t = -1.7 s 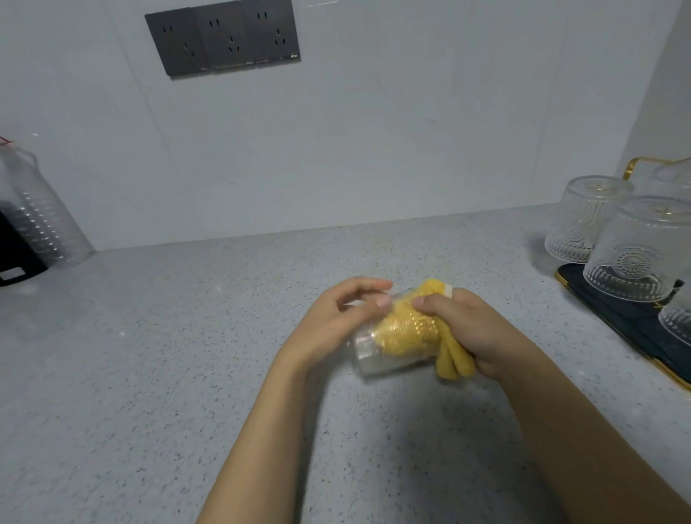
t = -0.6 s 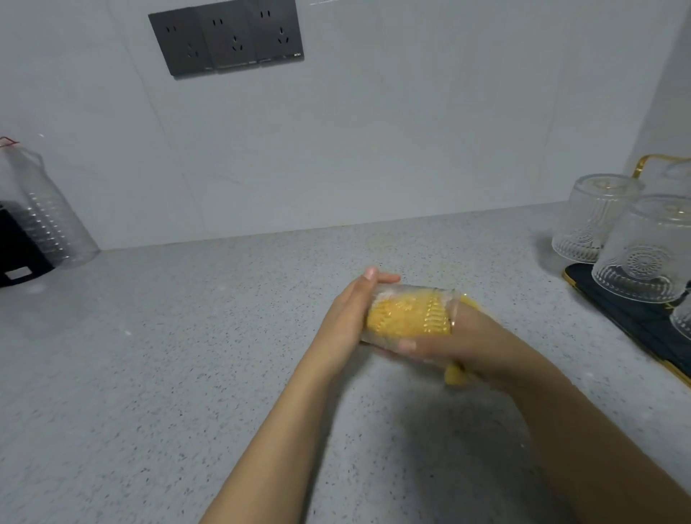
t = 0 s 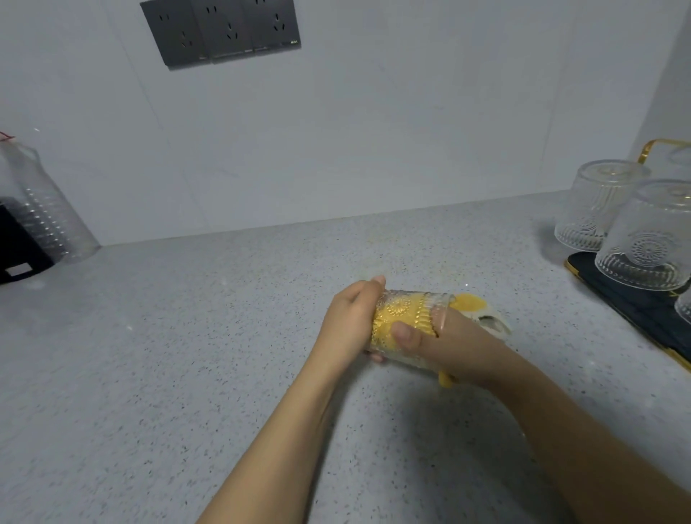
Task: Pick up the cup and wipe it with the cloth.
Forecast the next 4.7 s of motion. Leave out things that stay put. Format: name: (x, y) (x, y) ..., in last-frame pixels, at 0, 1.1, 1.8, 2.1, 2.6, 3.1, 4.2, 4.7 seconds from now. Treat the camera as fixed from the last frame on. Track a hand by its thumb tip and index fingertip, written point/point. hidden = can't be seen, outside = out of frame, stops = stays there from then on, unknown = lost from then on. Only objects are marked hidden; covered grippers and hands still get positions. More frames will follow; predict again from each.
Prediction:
clear textured glass cup: (408, 326) (412, 307) (408, 316) (418, 312) (416, 307) (407, 312) (413, 327) (356, 279)
yellow cloth: (416, 320) (419, 306) (428, 313) (442, 325) (437, 320) (422, 305) (472, 283) (418, 294)
left hand: (384, 274)/(389, 305) (377, 261)/(392, 284) (382, 272)/(397, 304) (393, 277)/(402, 269) (396, 271)/(405, 265) (380, 261)/(405, 284) (417, 315)/(431, 311) (360, 256)/(363, 257)
right hand: (380, 326)/(379, 339) (386, 335)/(399, 330) (388, 343)/(391, 338) (426, 303)/(402, 303) (411, 304)/(408, 301) (386, 318)/(386, 316) (473, 231)/(449, 255) (441, 263)/(399, 274)

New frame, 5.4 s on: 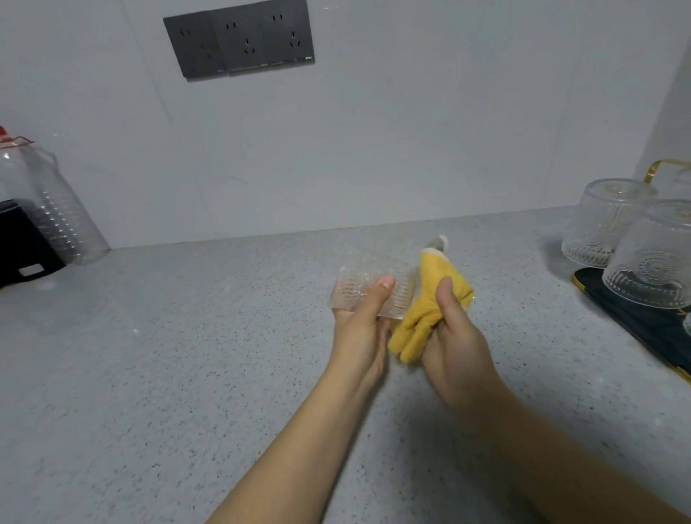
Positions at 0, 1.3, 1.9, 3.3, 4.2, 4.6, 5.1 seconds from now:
clear textured glass cup: (374, 292) (390, 298) (419, 334) (439, 306) (434, 303) (445, 306) (451, 307)
yellow cloth: (429, 303) (450, 294) (462, 314) (475, 318) (472, 316) (483, 314) (490, 310)
left hand: (397, 276)/(382, 262) (429, 311)/(387, 267) (432, 310)/(442, 318) (448, 301)/(425, 294) (440, 303)/(427, 302) (470, 337)/(421, 282) (425, 294)/(456, 309)
right hand: (442, 279)/(395, 279) (473, 260)/(425, 269) (462, 263)/(470, 305) (499, 251)/(496, 294) (490, 253)/(493, 296) (508, 251)/(502, 288) (506, 255)/(505, 299)

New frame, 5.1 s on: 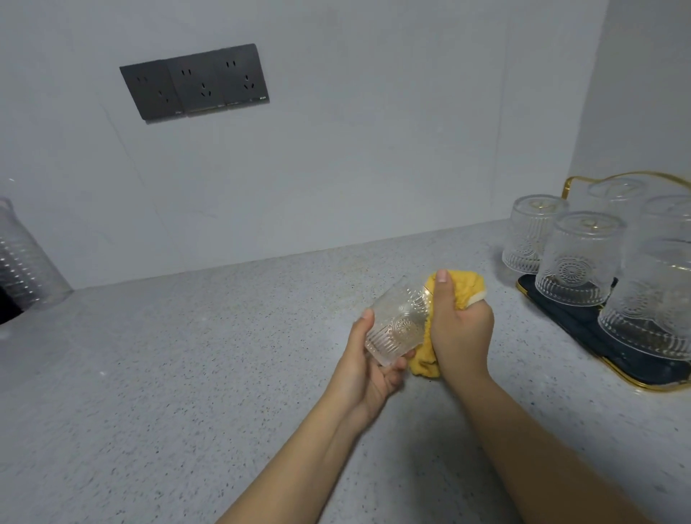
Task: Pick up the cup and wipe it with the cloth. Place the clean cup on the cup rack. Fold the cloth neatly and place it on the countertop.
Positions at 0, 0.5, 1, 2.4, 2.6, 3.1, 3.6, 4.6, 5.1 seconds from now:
clear textured glass cup: (399, 321) (560, 259) outside outside outside outside outside hidden hidden
yellow cloth: (434, 321) (633, 353) outside outside outside outside (669, 405) (329, 423) (319, 373)
left hand: (378, 311)/(410, 322) (512, 253)/(516, 265) outside outside outside outside (614, 246)/(631, 246) (234, 244)/(209, 252) (220, 269)/(196, 250)
right hand: (443, 270)/(445, 310) outside outside outside outside outside (683, 197)/(601, 257) (338, 228)/(346, 223) (336, 192)/(350, 185)

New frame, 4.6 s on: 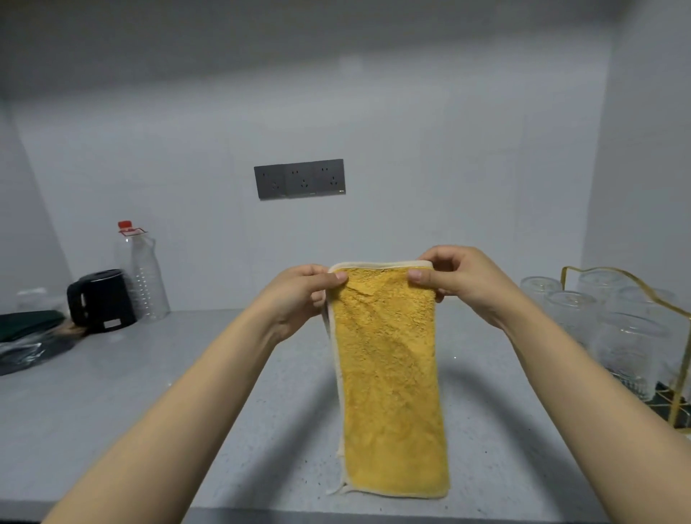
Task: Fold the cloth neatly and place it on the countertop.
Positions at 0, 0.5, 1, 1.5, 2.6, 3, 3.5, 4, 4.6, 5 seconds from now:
yellow cloth: (389, 378) (386, 348) (383, 379) (386, 405) (355, 330) (373, 362) (424, 327) (442, 331) (367, 390) (303, 390)
left hand: (347, 278)/(336, 280) (338, 290)/(334, 277) (349, 308)/(347, 304) (356, 416)/(363, 407) (353, 333)/(351, 320) (374, 373)/(369, 362) (425, 331)/(420, 327) (439, 333)/(440, 329) (361, 406)/(368, 377) (292, 407)/(300, 385)
right hand: (404, 274)/(408, 273) (405, 258)/(412, 255) (392, 288)/(398, 291) (408, 402)/(412, 403) (354, 331)/(359, 318) (374, 362)/(381, 358) (421, 324)/(430, 323) (440, 328)/(451, 330) (367, 391)/(383, 378) (302, 393)/(316, 385)

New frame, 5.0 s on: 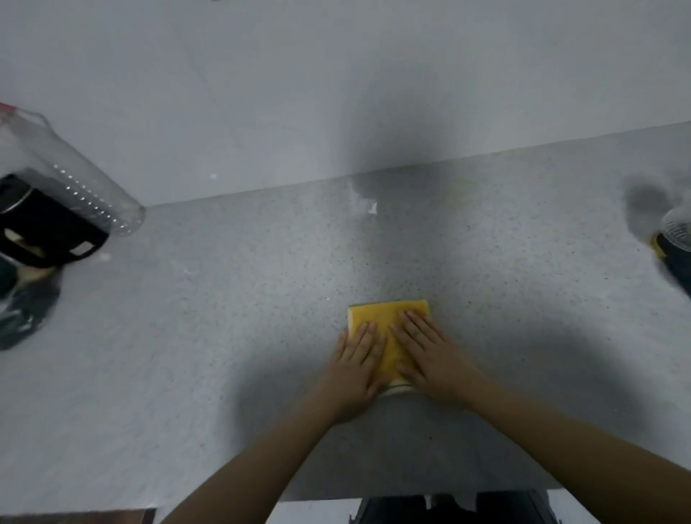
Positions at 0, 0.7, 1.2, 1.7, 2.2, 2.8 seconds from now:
yellow cloth: (390, 342) (391, 338) (390, 328) (393, 327) (393, 306) (425, 173)
left hand: (388, 371)/(380, 330) (379, 371)/(378, 365) (381, 346)/(371, 349) (368, 313)/(366, 306) (371, 291)/(357, 288) (397, 174)/(397, 170)
right hand: (396, 357)/(397, 326) (411, 380)/(410, 361) (411, 349)/(421, 348) (404, 316)/(407, 307) (408, 287)/(419, 285) (457, 165)/(449, 159)

